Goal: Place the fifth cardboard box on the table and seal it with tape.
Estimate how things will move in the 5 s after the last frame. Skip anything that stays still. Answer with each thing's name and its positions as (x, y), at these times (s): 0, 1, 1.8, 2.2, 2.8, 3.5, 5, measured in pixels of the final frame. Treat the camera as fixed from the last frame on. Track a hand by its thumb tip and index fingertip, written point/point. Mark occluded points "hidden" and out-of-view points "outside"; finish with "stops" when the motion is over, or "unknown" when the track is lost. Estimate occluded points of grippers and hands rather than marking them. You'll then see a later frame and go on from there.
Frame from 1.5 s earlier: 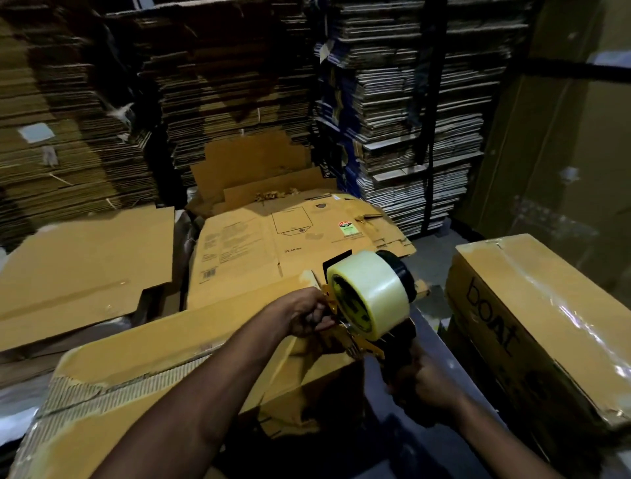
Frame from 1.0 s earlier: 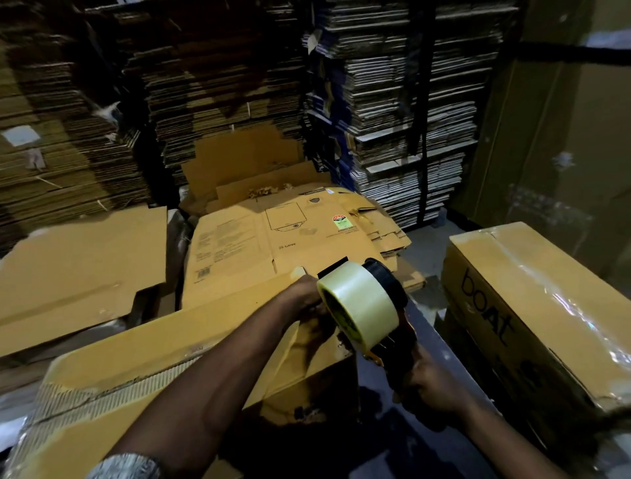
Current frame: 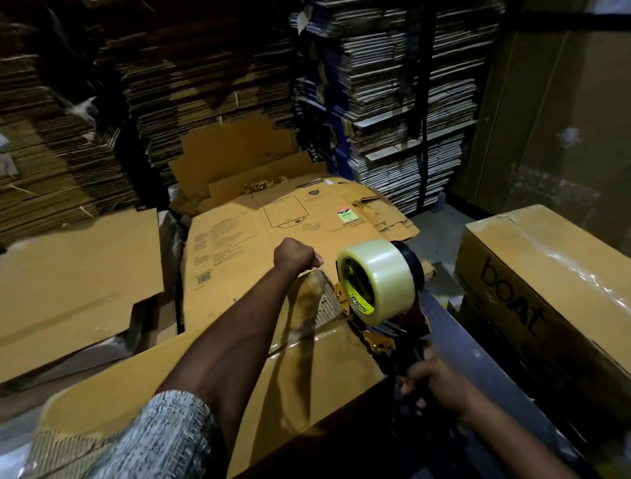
yellow tape dispenser with tape roll: (383, 301) (369, 293) (394, 311) (440, 360) (456, 390) (449, 393) (489, 472)
cardboard box with torn corrugated seam: (227, 385) (221, 381) (217, 380) (222, 390) (222, 400) (204, 406) (209, 402)
left hand: (317, 264)/(320, 262) (314, 264)/(314, 268) (322, 265)/(317, 274) (323, 268)/(325, 266) (339, 303)/(356, 285) (376, 353)/(386, 348) (417, 394)/(411, 386)
right hand: (397, 392)/(400, 377) (391, 375)/(391, 349) (418, 396)/(428, 374) outside/(468, 442) outside/(483, 474) outside/(482, 468) outside

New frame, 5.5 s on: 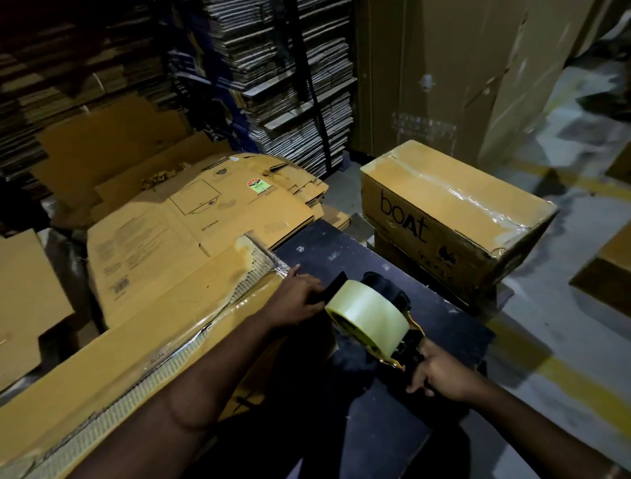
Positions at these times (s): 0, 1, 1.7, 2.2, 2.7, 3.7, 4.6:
yellow tape dispenser with tape roll: (377, 324) (389, 307) (381, 309) stops
cardboard box with torn corrugated seam: (153, 365) (155, 365) (157, 359) (153, 366) (163, 365) (164, 389) (169, 391)
left hand: (322, 300)/(321, 304) (333, 294)/(333, 297) (329, 293)/(335, 281) (305, 277)/(317, 261) (239, 247)/(249, 227) (264, 260)/(263, 256) (266, 260)/(271, 256)
right hand: (412, 396)/(404, 366) (417, 342)/(423, 337) (398, 351)/(419, 335) (318, 266)/(315, 251) (314, 277)/(298, 267) (278, 298)/(285, 273) (271, 300)/(274, 272)

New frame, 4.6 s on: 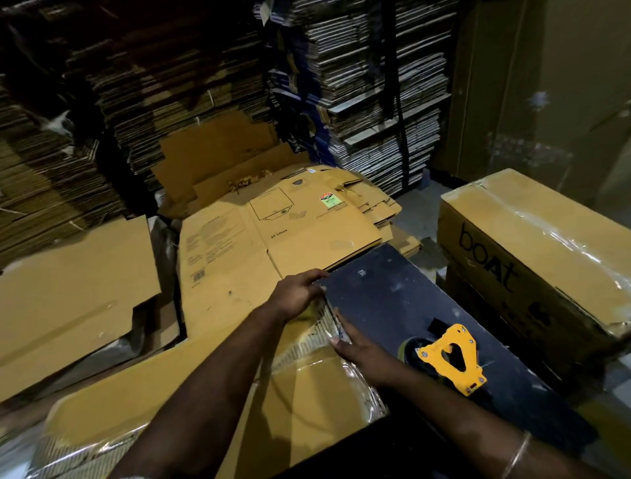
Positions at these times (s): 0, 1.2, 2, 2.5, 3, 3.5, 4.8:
cardboard box with torn corrugated seam: (217, 400) (210, 412) (193, 429) (184, 429) (178, 437) (178, 437) (193, 433)
left hand: (325, 287)/(330, 282) (328, 307)/(332, 288) (276, 417)/(260, 370) (250, 427)/(236, 383) (198, 440)/(202, 409) (175, 469)/(191, 412) outside/(83, 442)
right hand: (324, 334)/(331, 302) (339, 370)/(344, 337) (306, 404)/(316, 341) (296, 425)/(307, 350) (280, 417)/(293, 359) (276, 406)/(293, 352) (136, 478)/(188, 391)

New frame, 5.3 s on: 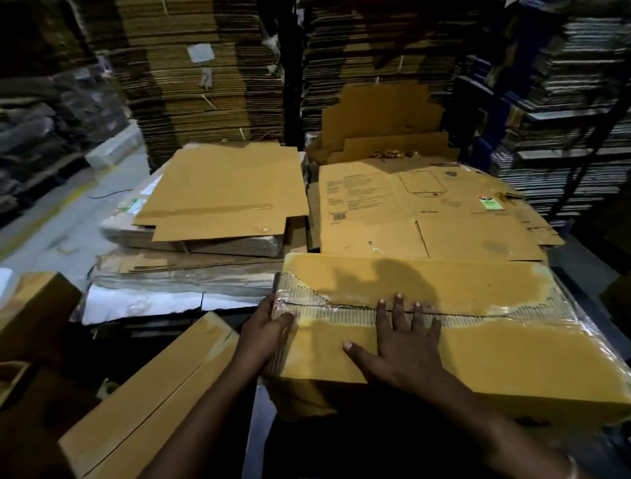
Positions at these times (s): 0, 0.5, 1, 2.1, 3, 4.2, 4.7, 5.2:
cardboard box with torn corrugated seam: (434, 324) (433, 324) (415, 325) (435, 354) (488, 357) hidden outside outside
left hand: (292, 311)/(286, 294) (302, 276)/(282, 256) (308, 272)/(298, 266) (397, 317)/(371, 318) (462, 328)/(424, 265) unknown
right hand: (347, 341)/(382, 297) (347, 344)/(383, 297) (353, 343)/(374, 297) (445, 325)/(448, 291) (548, 348)/(575, 318) unknown

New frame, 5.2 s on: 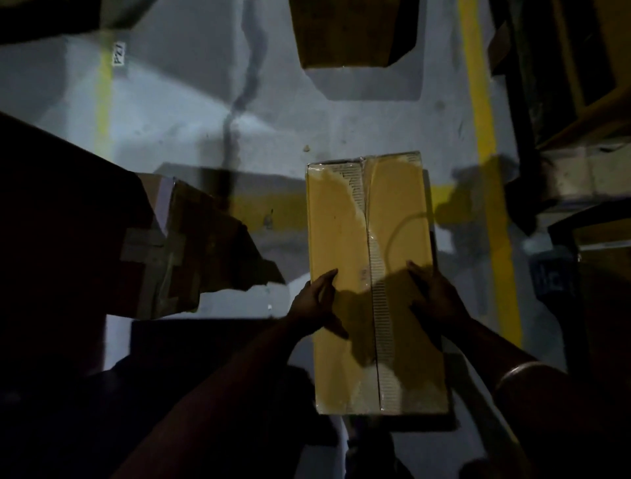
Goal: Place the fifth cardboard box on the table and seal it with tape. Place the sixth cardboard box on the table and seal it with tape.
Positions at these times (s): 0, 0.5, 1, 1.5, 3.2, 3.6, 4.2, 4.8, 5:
left hand: (347, 312)/(332, 271) (311, 364)/(302, 328) unknown
right hand: (417, 302)/(413, 260) (343, 352)/(351, 325) unknown

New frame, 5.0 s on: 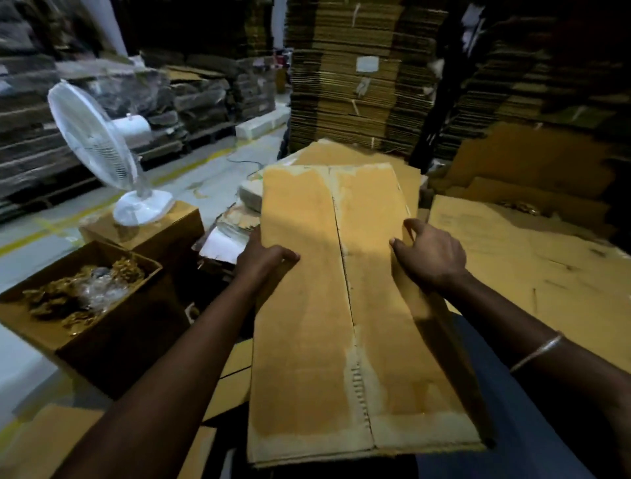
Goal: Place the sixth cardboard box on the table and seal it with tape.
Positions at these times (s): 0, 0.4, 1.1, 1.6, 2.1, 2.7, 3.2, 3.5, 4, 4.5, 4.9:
yellow tape dispenser with tape roll: outside outside outside outside outside outside outside outside outside (618, 373) (616, 384)
cardboard box with pale scuffed edges: (347, 296) (494, 403) (538, 442) (553, 434) stops
left hand: (303, 254)/(276, 230) (454, 335)/(415, 290) (500, 363)/(460, 315) outside outside outside outside outside outside outside outside/(618, 312)
right hand: (391, 236)/(408, 219) (578, 353)/(590, 344) (623, 427)/outside outside outside outside outside outside outside outside/(600, 451) outside

